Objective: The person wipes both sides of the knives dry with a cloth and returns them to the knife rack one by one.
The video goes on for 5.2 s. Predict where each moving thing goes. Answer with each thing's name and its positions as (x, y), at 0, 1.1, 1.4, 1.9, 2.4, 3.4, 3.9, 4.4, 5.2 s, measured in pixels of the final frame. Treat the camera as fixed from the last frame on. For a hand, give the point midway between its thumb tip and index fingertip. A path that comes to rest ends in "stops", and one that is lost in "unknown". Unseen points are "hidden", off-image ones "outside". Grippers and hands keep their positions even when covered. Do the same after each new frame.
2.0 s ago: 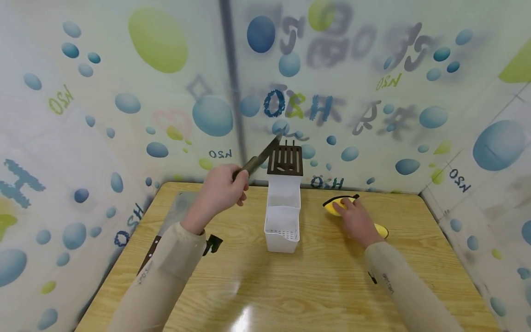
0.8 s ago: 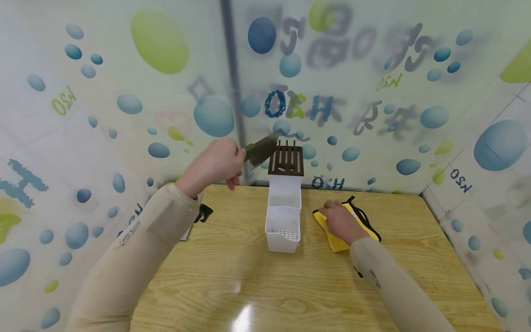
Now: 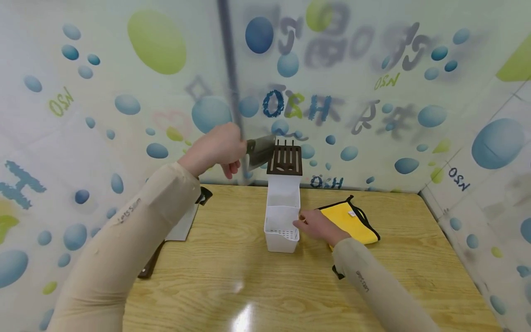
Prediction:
dark green-handled knife: (256, 149) (262, 149) (261, 149) (261, 151) (262, 148) (263, 139) (265, 139) stops
left hand: (236, 152) (241, 143) (239, 141) (239, 143) (238, 134) (253, 117) (257, 115) (261, 121) (265, 120)
right hand: (291, 223) (289, 222) (289, 222) (289, 222) (288, 223) (288, 223) (288, 222) (289, 215) (287, 205)

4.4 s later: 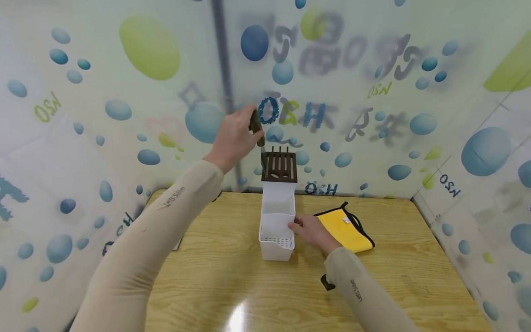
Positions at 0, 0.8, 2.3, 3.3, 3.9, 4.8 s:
left hand: (256, 127) (261, 126) (264, 127) (266, 133) (266, 136) (266, 140)

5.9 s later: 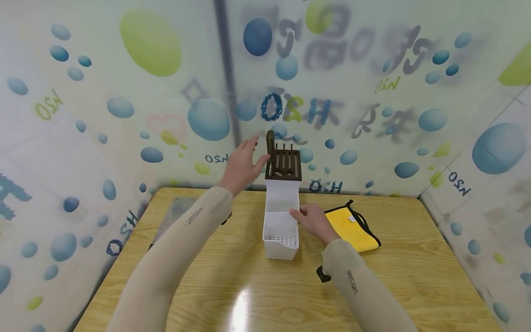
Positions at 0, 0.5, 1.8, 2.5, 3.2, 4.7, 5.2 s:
cleaver with brown wooden handle: (172, 216) (172, 216) (172, 216) (172, 216) (174, 227) (181, 226) (184, 226)
left hand: (259, 145) (246, 166) (206, 219) (175, 236) (154, 246) (146, 267) (157, 264)
right hand: (287, 212) (287, 212) (290, 212) (332, 226) (333, 234) (333, 239) (331, 239)

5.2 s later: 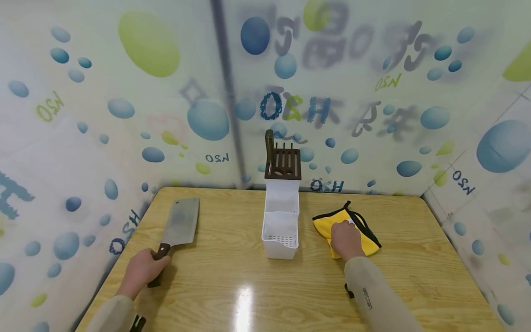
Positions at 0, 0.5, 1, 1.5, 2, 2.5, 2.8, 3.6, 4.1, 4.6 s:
cleaver with brown wooden handle: (180, 226) (181, 224) (181, 223) (186, 222) (201, 217) (219, 208) (229, 205) (252, 196) (265, 189) (272, 188)
yellow cloth with black trim: (346, 231) (346, 232) (346, 232) (344, 230) (346, 229) (339, 221) (332, 218) (326, 212) (322, 208) (316, 199)
left hand: (159, 262) (163, 260) (163, 252) (167, 250) (182, 246) (197, 242) (208, 242) (227, 234) (238, 227) (247, 226)
right hand: (332, 239) (331, 239) (332, 240) (342, 231) (348, 229) (341, 221) (337, 217) (331, 211) (328, 206) (323, 198)

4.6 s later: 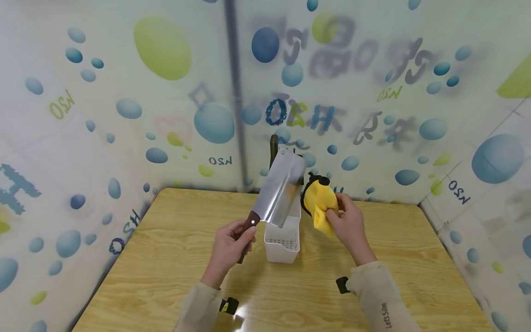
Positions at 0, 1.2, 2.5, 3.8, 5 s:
cleaver with brown wooden handle: (277, 191) (277, 206) (286, 174) (281, 202) (284, 201)
yellow cloth with black trim: (320, 203) (293, 190) (290, 207) (295, 190) (300, 169)
left hand: (251, 228) (258, 231) (263, 234) (265, 236) (266, 238)
right hand: (325, 203) (292, 197) (273, 215) (278, 198) (285, 172)

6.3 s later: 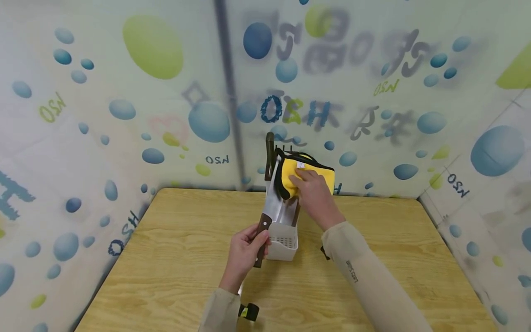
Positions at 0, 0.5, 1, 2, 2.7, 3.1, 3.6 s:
cleaver with brown wooden handle: (280, 196) (278, 193) (276, 191) (278, 179) (282, 173) (286, 174) (287, 175)
yellow cloth with black trim: (304, 178) (304, 180) (303, 184) (301, 198) (301, 201) (299, 204) (296, 209)
right hand: (290, 181) (289, 184) (286, 189) (282, 205) (282, 208) (277, 210) (274, 216)

